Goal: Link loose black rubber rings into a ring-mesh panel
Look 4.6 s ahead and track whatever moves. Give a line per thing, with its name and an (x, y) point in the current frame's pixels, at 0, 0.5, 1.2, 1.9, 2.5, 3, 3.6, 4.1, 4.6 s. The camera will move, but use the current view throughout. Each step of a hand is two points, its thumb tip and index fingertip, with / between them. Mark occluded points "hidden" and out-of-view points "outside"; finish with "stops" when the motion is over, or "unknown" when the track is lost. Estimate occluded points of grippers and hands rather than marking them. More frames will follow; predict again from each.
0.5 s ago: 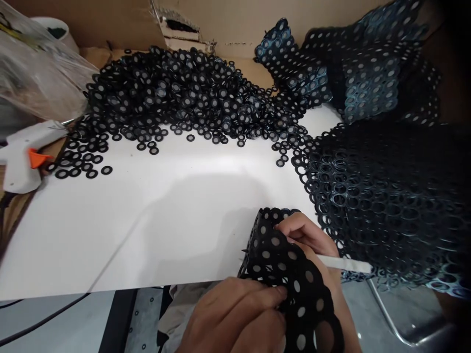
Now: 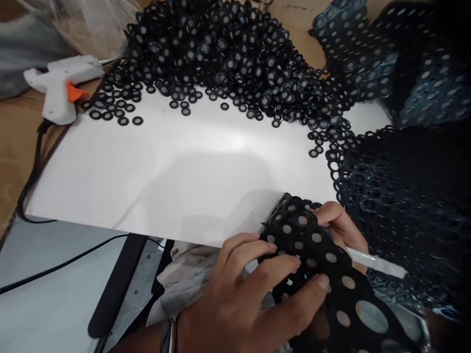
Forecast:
black rubber ring-mesh strip: (320, 270) (292, 266) (249, 202) (243, 200) (235, 200) (241, 201) (241, 202) (241, 204) (223, 197)
white pen-style craft knife: hidden hidden (331, 251) (332, 237) (357, 243) (353, 240) (356, 238) (347, 241) (324, 238)
left hand: (303, 307)/(324, 281) (256, 248)/(265, 225) (258, 214)/(239, 224) (255, 213)/(238, 213) (238, 217)/(232, 207) (255, 212)/(229, 188) (255, 214)/(231, 202) (256, 220)/(237, 214) (264, 212)/(239, 230)

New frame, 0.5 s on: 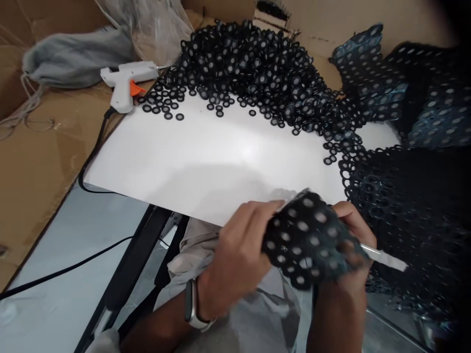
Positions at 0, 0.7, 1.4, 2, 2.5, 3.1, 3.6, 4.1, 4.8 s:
black rubber ring-mesh strip: (311, 240) (270, 192) (264, 191) (255, 192) (263, 190) (263, 191) (263, 193) (249, 183) (248, 180)
white pen-style craft knife: hidden (344, 232) (344, 225) (366, 232) (362, 229) (365, 228) (357, 230) (338, 223) (340, 220)
left hand: (277, 228)/(288, 207) (279, 202)/(260, 210) (274, 202)/(258, 202) (257, 206)/(250, 199) (276, 200)/(252, 179) (275, 202)/(253, 191) (276, 206)/(257, 202) (284, 200)/(258, 217) (281, 199)/(255, 220)

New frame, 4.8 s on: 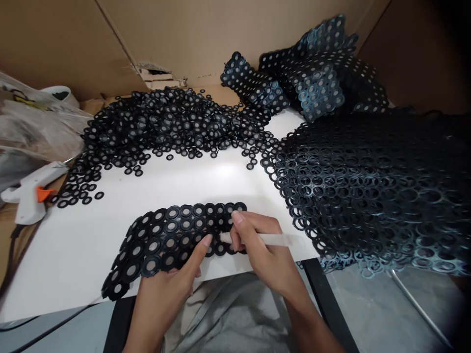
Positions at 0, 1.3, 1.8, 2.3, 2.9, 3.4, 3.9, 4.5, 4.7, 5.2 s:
black rubber ring-mesh strip: (171, 237) (163, 240) (161, 241) (159, 242) (158, 243) (156, 245) (151, 245) (153, 246) (152, 246) (166, 254)
white pen-style craft knife: (256, 238) (266, 242) (259, 246) (281, 241) (271, 241) (257, 246) (279, 239) (273, 240) (272, 241) (291, 260)
left hand: (211, 237)/(197, 271) (192, 245)/(188, 275) (201, 248)/(201, 247) (197, 243)/(197, 254) unknown
right hand: (234, 212)/(239, 251) (241, 213)/(243, 251) (230, 222)/(232, 254) (258, 209)/(254, 251) (244, 213)/(243, 252) (226, 223)/(228, 255) (256, 209)/(251, 250) (247, 210)/(243, 250) (244, 214)/(240, 252) (274, 223)/(250, 261)

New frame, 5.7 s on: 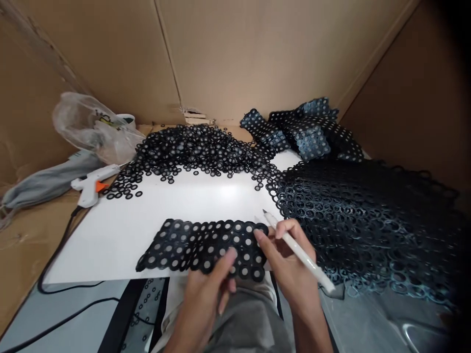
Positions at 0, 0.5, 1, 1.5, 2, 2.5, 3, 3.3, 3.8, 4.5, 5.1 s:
black rubber ring-mesh strip: (206, 247) (220, 250) (223, 248) (221, 252) (218, 249) (216, 249) (216, 249) (215, 248) (214, 246) (214, 246) (208, 244)
white pen-style craft knife: (298, 250) (309, 247) (207, 271) (197, 267) (183, 275) (205, 266) (221, 268) (215, 266) (234, 264) (222, 264) (236, 266)
left hand: (241, 257)/(228, 278) (187, 255)/(172, 242) (161, 256)/(157, 257) (159, 261)/(156, 265) (158, 261)/(155, 267) (155, 261)/(152, 269) (159, 257)/(154, 267) (156, 259)/(152, 266) (155, 255)/(151, 263) (154, 252)/(149, 276) (189, 251)/(163, 290)
right hand: (257, 230)/(274, 241) (279, 234)/(291, 238) (192, 251)/(185, 262) (180, 263)/(185, 258) (170, 269)/(172, 265) (188, 258)/(190, 256) (201, 253)/(202, 254) (196, 259)/(196, 255) (212, 251)/(216, 251) (203, 259)/(202, 254) (219, 259)/(214, 260)

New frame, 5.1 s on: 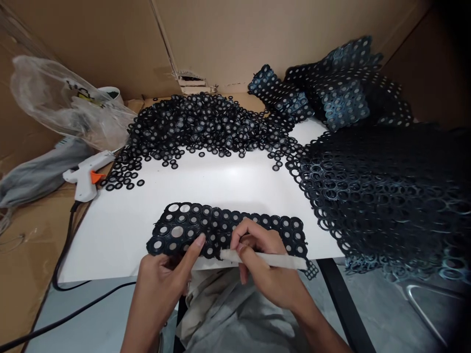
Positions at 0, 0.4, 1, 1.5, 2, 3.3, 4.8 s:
black rubber ring-mesh strip: (224, 233) (222, 233) (221, 233) (219, 233) (222, 229) (206, 223) (206, 215)
white pen-style craft knife: (261, 259) (258, 265) (264, 263) (294, 258) (283, 265) (285, 242) (288, 250)
right hand: (240, 251)/(235, 254) (234, 253)/(228, 260) (241, 252)/(231, 259) (265, 244)/(268, 256) (254, 249)/(247, 258) (257, 233)/(254, 233) (270, 244)/(267, 255)

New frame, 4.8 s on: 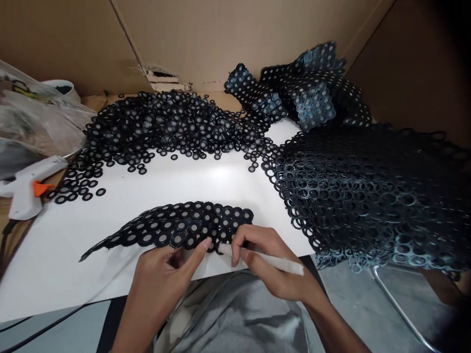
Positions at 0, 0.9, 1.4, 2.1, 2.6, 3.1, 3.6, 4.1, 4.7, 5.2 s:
black rubber ring-mesh strip: (175, 227) (167, 230) (165, 227) (165, 226) (169, 226) (167, 225) (165, 223) (164, 222) (163, 225) (166, 228)
white pen-style craft knife: (259, 258) (250, 271) (252, 266) (261, 261) (264, 260) (251, 263) (262, 259) (260, 262) (267, 263) (264, 264)
left hand: (210, 243)/(170, 281) (201, 244)/(181, 281) (196, 244)/(183, 265) (205, 243)/(173, 276) (212, 243)/(181, 278) unknown
right hand: (241, 254)/(238, 266) (233, 264)/(226, 277) (236, 255)/(228, 270) (243, 255)/(245, 249) (245, 251)/(252, 249) (234, 255)/(238, 255) (244, 251)/(251, 247) stops

